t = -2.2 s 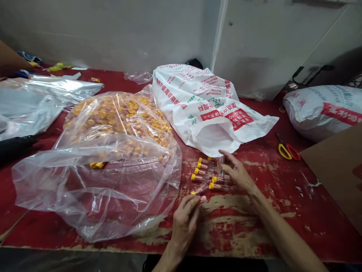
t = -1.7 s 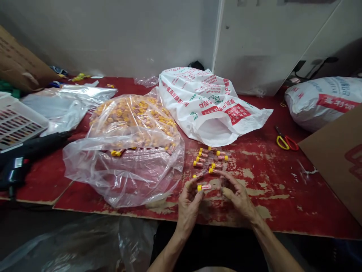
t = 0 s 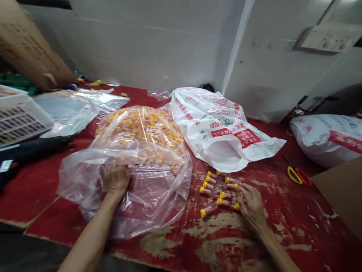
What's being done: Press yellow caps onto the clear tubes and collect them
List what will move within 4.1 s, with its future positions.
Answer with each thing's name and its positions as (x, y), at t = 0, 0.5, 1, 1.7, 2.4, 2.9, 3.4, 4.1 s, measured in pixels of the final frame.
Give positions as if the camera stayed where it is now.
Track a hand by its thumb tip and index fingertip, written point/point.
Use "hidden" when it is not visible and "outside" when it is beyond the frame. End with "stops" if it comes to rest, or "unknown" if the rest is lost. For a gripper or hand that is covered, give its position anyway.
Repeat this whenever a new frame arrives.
clear tube with yellow cap: hidden (190, 215) (201, 221) (220, 231) (220, 228) (221, 217) stops
left hand: (126, 167)/(128, 166) (180, 222)/(185, 217) unknown
right hand: (238, 194)/(234, 186) (215, 143)/(217, 140) (223, 155)/(222, 150) (231, 239)/(223, 220) (221, 236)/(216, 226) (232, 187)/(228, 183) (228, 148)/(229, 147) (233, 148)/(234, 144)

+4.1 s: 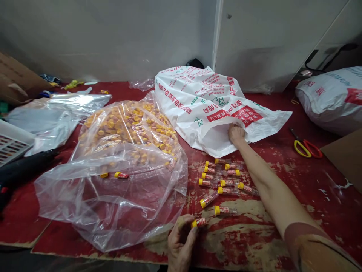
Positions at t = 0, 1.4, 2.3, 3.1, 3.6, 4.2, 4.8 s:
clear tube with yellow cap: (199, 223) (219, 226) (231, 210) stops
clear tube with yellow cap: hidden hidden (192, 211) hidden hidden (223, 226) (234, 251)
left hand: (196, 228)/(194, 221) (200, 236)/(206, 227) (186, 214)/(190, 209) (206, 187)/(206, 181) unknown
right hand: (231, 130)/(233, 126) (230, 242)/(221, 231) (229, 155)/(226, 152) (225, 126)/(228, 123) (223, 140)/(224, 141) (248, 234)/(239, 224) (241, 257)/(231, 245)

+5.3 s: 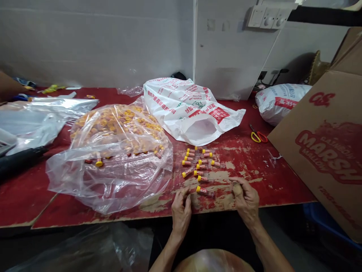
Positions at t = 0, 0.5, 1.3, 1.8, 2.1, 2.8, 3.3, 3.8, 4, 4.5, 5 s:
clear tube with yellow cap: (204, 191) (202, 191) (210, 200) (209, 198) (202, 198) (202, 198) (195, 208) (193, 210) (199, 201) (201, 196) (211, 194)
left hand: (189, 196)/(191, 189) (189, 192)/(194, 186) (204, 200)/(205, 196) (202, 199)/(202, 197) (196, 198)/(196, 199) (194, 198)/(195, 202) (184, 182)/(195, 186) (183, 181)/(197, 184) (179, 182)/(189, 182) (194, 196)/(196, 194) (183, 189)/(184, 186)
right hand: (232, 185)/(226, 181) (216, 198)/(214, 190) (211, 203)/(207, 202) (213, 200)/(211, 204) (207, 200)/(205, 200) (207, 195)/(207, 200) (201, 209)/(199, 207) (194, 211)/(193, 211) (200, 199)/(199, 200) (205, 200)/(203, 194) (210, 192)/(213, 196)

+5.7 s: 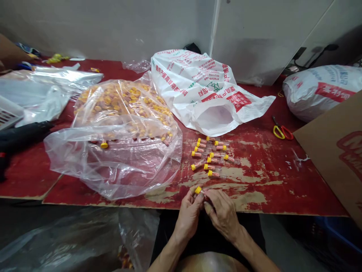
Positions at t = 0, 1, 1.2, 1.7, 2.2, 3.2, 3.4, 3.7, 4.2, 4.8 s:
clear tube with yellow cap: (212, 168) (212, 168) (212, 168) (212, 168) (222, 181) (195, 193) (193, 195) (192, 194) (200, 189) (198, 186)
clear tube with yellow cap: (215, 175) (228, 186) (227, 185) (200, 196) (195, 198) (189, 199) (188, 199) (188, 198) (194, 194) (192, 191)
clear tube with yellow cap: (203, 193) (194, 192) (195, 192) (189, 198) (187, 196) (184, 197) (183, 198) (183, 198) (188, 193) (187, 193)
clear tube with yellow cap: (199, 165) (199, 165) (199, 165) (199, 165) (199, 165) (199, 165) (197, 166) (214, 180) (209, 186) (199, 195)
left hand: (203, 192)/(203, 188) (193, 181)/(197, 182) (196, 181)/(198, 180) (196, 189)/(195, 181) (193, 185)/(196, 182) (195, 187)/(191, 183) (191, 189)/(190, 183) (192, 191)/(190, 180) (198, 187)/(196, 176) (196, 188)/(194, 180)
right hand: (212, 200)/(208, 192) (224, 186)/(226, 189) (225, 183)/(227, 187) (210, 188)/(206, 181) (220, 181)/(221, 183) (203, 184)/(200, 175) (199, 167)/(195, 161) (213, 181)/(213, 181) unknown

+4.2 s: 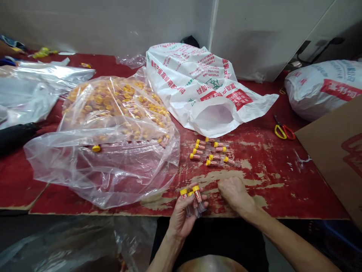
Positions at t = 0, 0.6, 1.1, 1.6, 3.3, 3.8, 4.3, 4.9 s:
clear tube with yellow cap: (231, 162) (231, 162) (231, 162) (231, 162) (231, 162) (231, 168) (238, 193) (200, 205)
clear tube with yellow cap: (208, 193) (198, 206) (193, 213) (195, 210) hidden hidden hidden hidden
clear tube with yellow cap: (214, 163) (214, 163) (212, 173) hidden hidden hidden hidden hidden

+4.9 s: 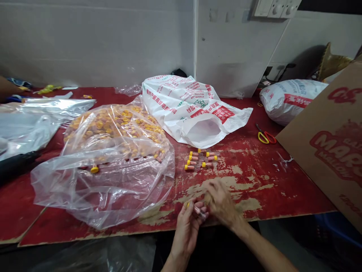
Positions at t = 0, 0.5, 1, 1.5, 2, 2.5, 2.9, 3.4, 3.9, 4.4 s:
clear tube with yellow cap: (196, 211) (194, 214) (193, 211) (189, 213) (189, 215) (194, 212) (195, 214) (187, 217) (189, 216) (192, 212)
clear tube with yellow cap: (209, 165) (215, 179) (221, 186) (193, 208) (195, 210) (199, 207) (201, 210) (193, 214) (195, 212) (198, 208)
clear tube with yellow cap: (212, 158) (212, 158) (212, 158) (212, 158) (217, 161) (227, 179) (222, 182) (198, 210) (200, 209) (203, 205)
clear tube with yellow cap: (212, 154) (212, 154) (212, 154) (212, 154) (212, 154) (212, 154) (212, 154) (212, 154) (219, 182) (220, 184)
left hand: (196, 201)/(196, 198) (195, 202)/(196, 199) (200, 200)/(197, 196) (193, 202)/(194, 198) (193, 204)/(194, 199) (202, 203)/(199, 197) (201, 204)/(201, 198) (197, 207)/(192, 193) (199, 207)/(195, 191) (202, 202)/(197, 190)
right hand: (206, 191)/(202, 188) (213, 178)/(213, 179) (218, 184)/(218, 191) (204, 179)/(200, 175) (217, 163)/(218, 162) (225, 178)/(223, 179) (222, 179)/(220, 179) (215, 160)/(213, 153) (216, 179)/(220, 182) (218, 176)/(219, 181)

